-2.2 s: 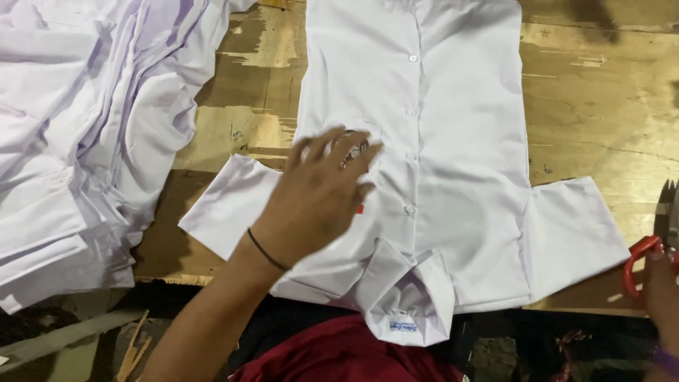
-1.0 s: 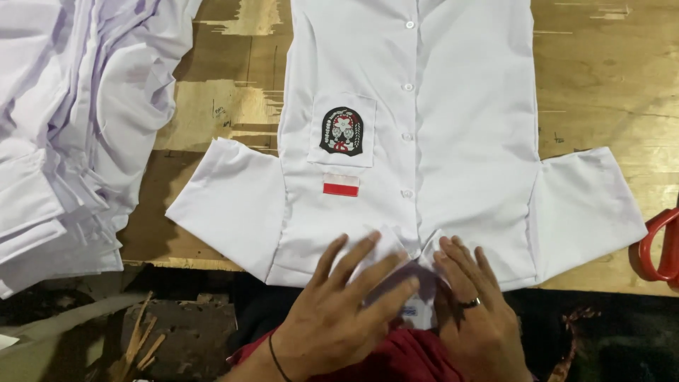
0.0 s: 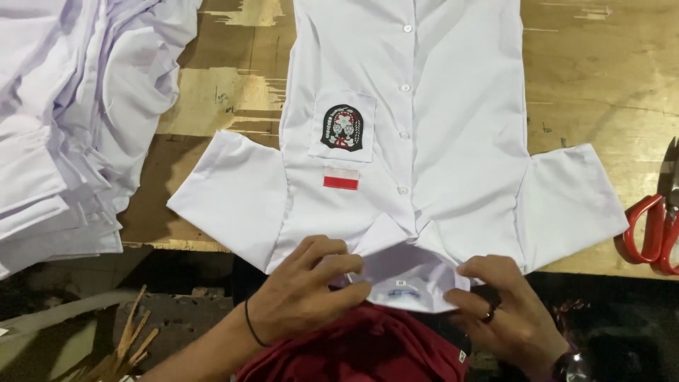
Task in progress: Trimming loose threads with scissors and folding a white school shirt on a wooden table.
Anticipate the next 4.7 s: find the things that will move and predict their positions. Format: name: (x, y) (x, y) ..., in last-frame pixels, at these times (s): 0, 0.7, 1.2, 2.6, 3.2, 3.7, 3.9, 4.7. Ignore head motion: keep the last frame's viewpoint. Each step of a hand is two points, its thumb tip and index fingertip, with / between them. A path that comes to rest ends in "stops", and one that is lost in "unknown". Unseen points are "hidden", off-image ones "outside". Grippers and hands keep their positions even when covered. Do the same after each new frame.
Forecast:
white school shirt with badge: (405, 140) (403, 146) (400, 152) (395, 152) (402, 145) (400, 150) stops
left hand: (359, 278)/(358, 287) (367, 280)/(377, 270) (311, 282)/(342, 268) (288, 259)/(300, 251) (266, 257)/(269, 279) (317, 300)/(317, 298) (326, 296)/(314, 294) (358, 333)/(364, 300)
right hand: (444, 306)/(453, 296) (442, 290)/(438, 270) (453, 315)/(461, 277) (398, 287)/(371, 293) (360, 289)/(364, 276) (388, 280)/(397, 256) (387, 294)/(409, 255) (429, 315)/(428, 289)

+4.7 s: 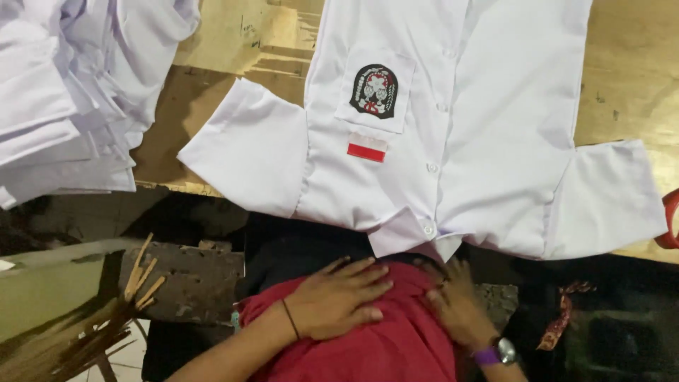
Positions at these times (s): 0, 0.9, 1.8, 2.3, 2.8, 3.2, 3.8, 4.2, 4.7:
white school shirt with badge: (446, 115) (446, 115) (446, 115) (446, 115) (446, 115) (446, 115) (434, 124) stops
left hand: (368, 297)/(375, 266) (352, 277)/(356, 260) (365, 273)/(367, 263) (284, 244)/(281, 240) (242, 237)/(244, 234) (300, 249)/(299, 243) (363, 254)/(368, 260) (364, 259)/(361, 271) (373, 260)/(375, 254)
right hand: (433, 287)/(433, 263) (394, 269)/(396, 251) (408, 273)/(424, 257) (454, 274)/(454, 265) (426, 267)/(426, 255) (410, 236)/(391, 252) (427, 277)/(424, 255) (433, 283)/(420, 288) (443, 270)/(414, 252)

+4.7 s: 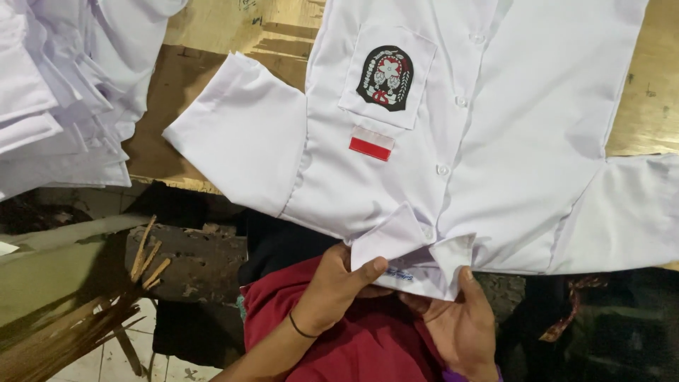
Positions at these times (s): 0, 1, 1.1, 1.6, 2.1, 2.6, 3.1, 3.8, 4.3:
white school shirt with badge: (459, 117) (457, 125) (458, 126) (459, 129) (455, 133) (457, 128) (463, 134) (462, 115) (463, 102)
left hand: (386, 261)/(387, 250) (361, 274)/(354, 262) (362, 264)/(350, 261) (368, 267)/(356, 226) (362, 287)/(367, 253) (348, 281)/(367, 266) (360, 296)/(374, 292) (409, 256)/(411, 249) (412, 227)/(414, 219)
right hand: (460, 270)/(429, 249) (459, 274)/(449, 260) (456, 272)/(439, 266) (476, 293)/(453, 274) (527, 285)/(495, 250) (447, 305)/(469, 292) (479, 315)/(482, 318) (494, 263)/(502, 251) (497, 241)/(503, 217)

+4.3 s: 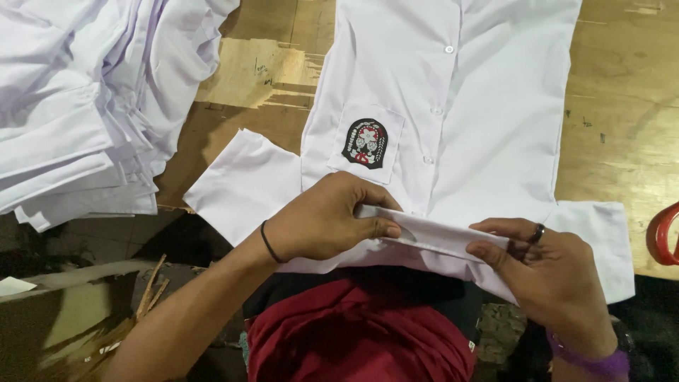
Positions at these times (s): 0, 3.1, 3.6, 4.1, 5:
white school shirt with badge: (435, 138) (456, 108) (451, 129) (449, 128) (452, 121)
left hand: (399, 234)/(401, 229) outside outside outside (458, 90)/(470, 37)
right hand: (475, 249)/(480, 230) outside outside (560, 14)/outside (465, 95)/(471, 45)

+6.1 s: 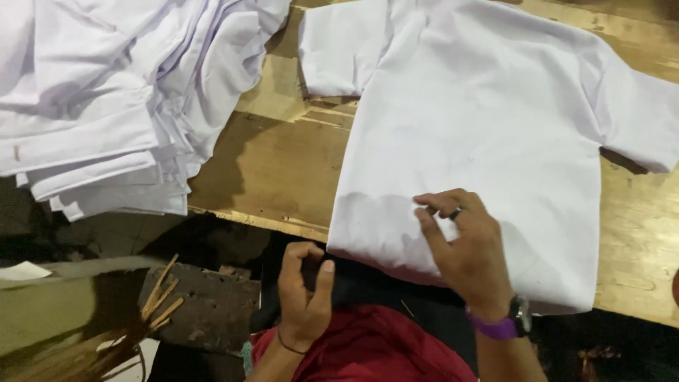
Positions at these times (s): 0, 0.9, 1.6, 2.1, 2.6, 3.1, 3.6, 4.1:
left hand: (325, 261)/(322, 256) (342, 282)/(344, 274) (325, 300)/(327, 282) (324, 290)/(331, 278) (332, 292)/(340, 275) (333, 285)/(338, 275) (334, 277)/(339, 276) (335, 272)/(341, 273)
right hand: (421, 211)/(417, 201) (361, 241)/(360, 225) (322, 318)/(318, 302) (476, 160)/(475, 166) (410, 258)/(409, 238) (452, 315)/(456, 320) (529, 287)/(531, 283) (547, 295)/(549, 289)

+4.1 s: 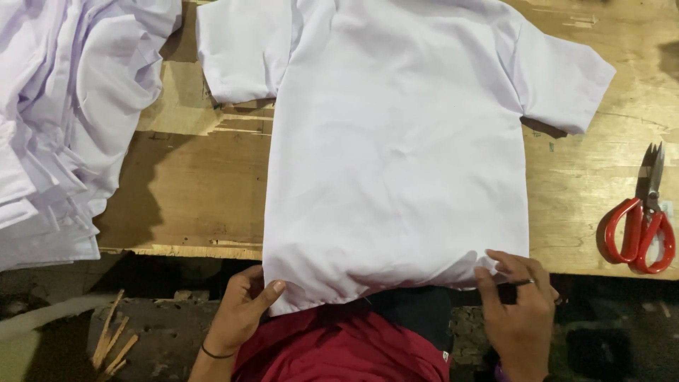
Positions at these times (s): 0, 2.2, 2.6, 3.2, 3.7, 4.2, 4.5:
white school shirt with badge: (398, 138) (416, 159) (411, 166) (404, 164) (419, 162) stops
left hand: (282, 281)/(290, 279) (234, 237)/(224, 218) (225, 243)/(213, 217) (215, 260)/(209, 216) (136, 227)/(130, 208) (260, 34)/(262, 23) outside/(318, 14)

